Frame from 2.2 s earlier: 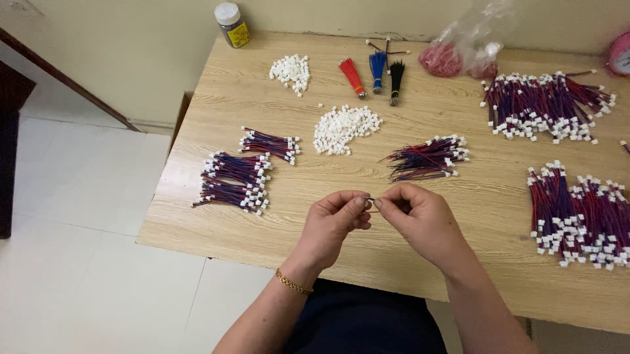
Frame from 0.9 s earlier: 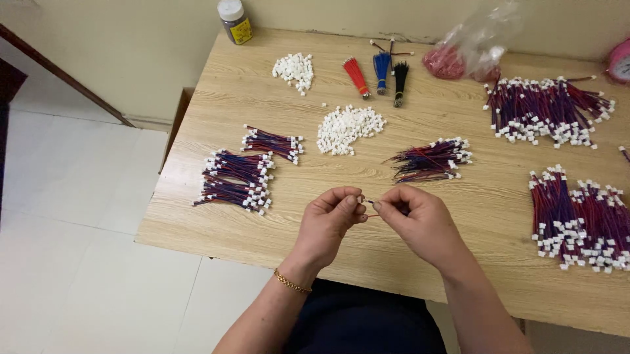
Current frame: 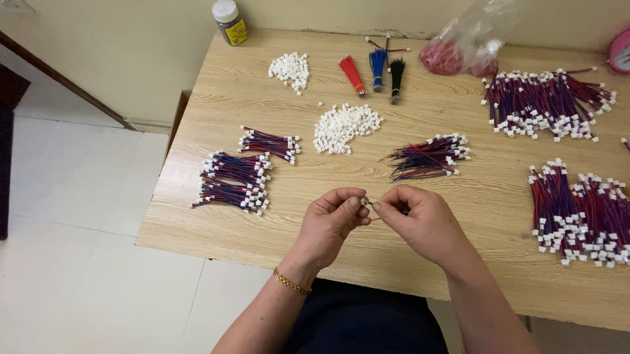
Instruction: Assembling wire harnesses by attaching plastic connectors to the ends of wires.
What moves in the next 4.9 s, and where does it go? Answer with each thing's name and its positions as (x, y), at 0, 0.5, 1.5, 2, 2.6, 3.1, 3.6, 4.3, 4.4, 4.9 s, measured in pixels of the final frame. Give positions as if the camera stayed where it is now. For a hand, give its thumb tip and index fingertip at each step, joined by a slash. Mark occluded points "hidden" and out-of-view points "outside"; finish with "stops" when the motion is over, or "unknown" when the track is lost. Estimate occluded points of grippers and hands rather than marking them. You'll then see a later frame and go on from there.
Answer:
left hand: (356, 200)/(362, 194) (359, 202)/(365, 196) (361, 196)/(366, 189) (364, 197)/(368, 191) (364, 197)/(369, 192) (364, 199)/(369, 195) (370, 199)/(375, 194) stops
right hand: (378, 207)/(380, 211) (380, 206)/(381, 210) (384, 203)/(382, 204) (382, 204)/(382, 205) (387, 200)/(385, 207) (381, 206)/(381, 207) (393, 202)/(391, 207) (390, 205)/(388, 201) (390, 206)/(388, 203) (386, 207)/(384, 207)

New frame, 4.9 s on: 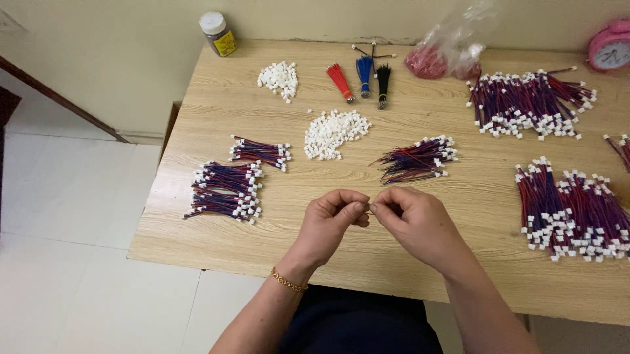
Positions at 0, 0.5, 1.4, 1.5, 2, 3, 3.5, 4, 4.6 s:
red, blue and black wire harness: (371, 206) (371, 199) (387, 202) (385, 203) (382, 200) (369, 206) (372, 213) stops
red, blue and black wire harness: hidden hidden hidden hidden hidden hidden (422, 161) (413, 166) (412, 178)
small white plastic connector: hidden hidden (367, 199) (367, 199) (366, 200) (345, 206) (336, 208) (336, 208) hidden
left hand: (362, 204)/(365, 198) (359, 200)/(364, 195) (362, 196)/(369, 192) (363, 197)/(368, 192) (362, 198)/(367, 193) (346, 203)/(345, 193) unknown
right hand: (374, 212)/(373, 211) (375, 202)/(369, 196) (384, 198)/(387, 204) (384, 199)/(387, 204) (385, 200)/(385, 202) (440, 175)/(446, 168) (441, 179)/(446, 175) (419, 174)/(422, 163) (417, 186)/(421, 172)

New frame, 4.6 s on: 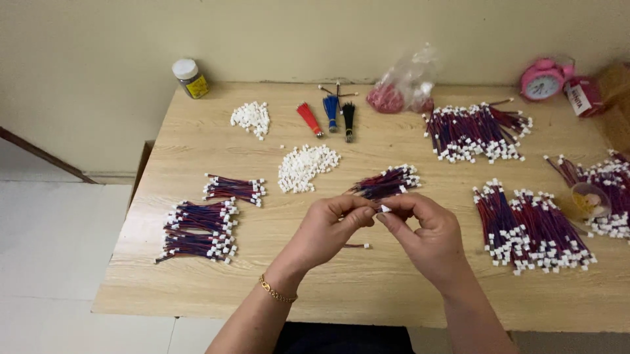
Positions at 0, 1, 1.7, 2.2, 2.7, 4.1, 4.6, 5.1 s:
red, blue and black wire harness: (376, 208) (355, 211) (356, 213) (357, 211) (343, 230) (357, 213) (349, 220) (349, 224)
left hand: (372, 212)/(378, 211) (355, 219)/(354, 218) (348, 214)/(348, 216) (348, 213)/(347, 213) (334, 228)/(335, 228) (318, 187)/(316, 185) (325, 207)/(335, 204) (331, 215)/(341, 217)
right hand: (381, 216)/(383, 202) (362, 213)/(360, 210) (365, 219)/(361, 219) (367, 217)/(361, 216) (346, 231)/(348, 231) (356, 221)/(356, 221) (351, 223)/(355, 225) (353, 224)/(356, 227)

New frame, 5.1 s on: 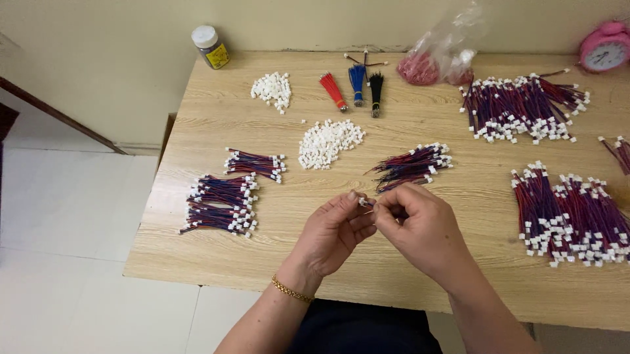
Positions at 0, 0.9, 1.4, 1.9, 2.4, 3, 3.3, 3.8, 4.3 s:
red, blue and black wire harness: (373, 206) (378, 208) (377, 207) (371, 203) (380, 206) (378, 203) (374, 200) (365, 207) (372, 220)
small white plastic connector: (361, 201) (365, 204) (368, 206) (362, 196) (364, 198) (362, 200) (354, 203) (343, 208) (333, 213)
left hand: (353, 197)/(364, 199) (358, 200)/(365, 204) (362, 202)/(366, 207) (356, 194)/(362, 197) (358, 194)/(363, 197) (357, 195)/(362, 193) (358, 198)/(361, 196) (333, 210)/(333, 208) (349, 207)/(350, 200)
right hand: (378, 207)/(380, 211) (379, 210)/(383, 215) (376, 210)/(378, 215) (373, 209)/(370, 208) (382, 204)/(385, 211) (384, 203)/(384, 211) (378, 203)/(377, 210) (413, 190)/(417, 181) (425, 190)/(431, 185)

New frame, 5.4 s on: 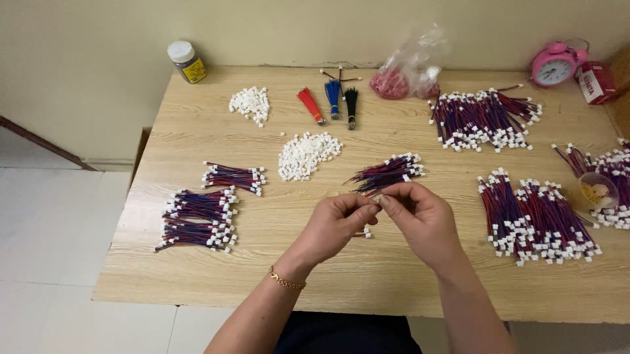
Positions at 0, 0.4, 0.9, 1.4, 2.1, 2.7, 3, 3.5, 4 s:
red, blue and black wire harness: (374, 198) (383, 200) (358, 205) (355, 203) (356, 201) (357, 201) (354, 204) stops
left hand: (377, 209)/(380, 207) (348, 208)/(350, 209) (354, 212)/(355, 210) (347, 204)/(348, 202) (350, 202)/(351, 203) (347, 204)/(349, 205) (342, 203)/(342, 201) (340, 201)/(342, 203) (337, 202)/(341, 206)
right hand: (384, 201)/(384, 192) (420, 188)/(422, 183) (364, 209)/(361, 209) (364, 208)/(361, 210) (359, 204)/(358, 209) (361, 206)/(358, 215) stops

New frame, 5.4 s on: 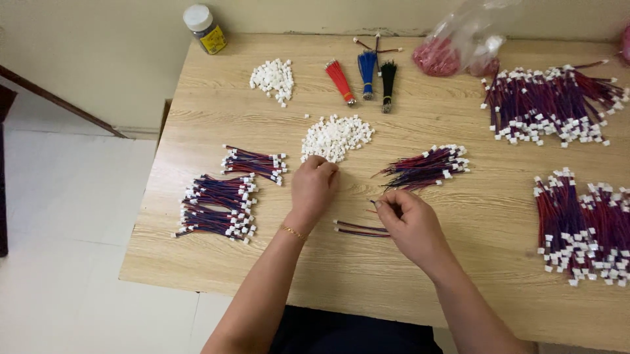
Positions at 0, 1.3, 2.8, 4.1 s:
red, blue and black wire harness: (380, 205) (380, 224) (383, 228) (379, 221)
left hand: (337, 172)/(336, 169) (362, 215)/(370, 209) (368, 220)/(376, 213) (366, 212)/(372, 207)
right hand: (381, 205)/(380, 207) (389, 229)/(385, 233) (389, 231)/(391, 233) (381, 228)/(380, 227)

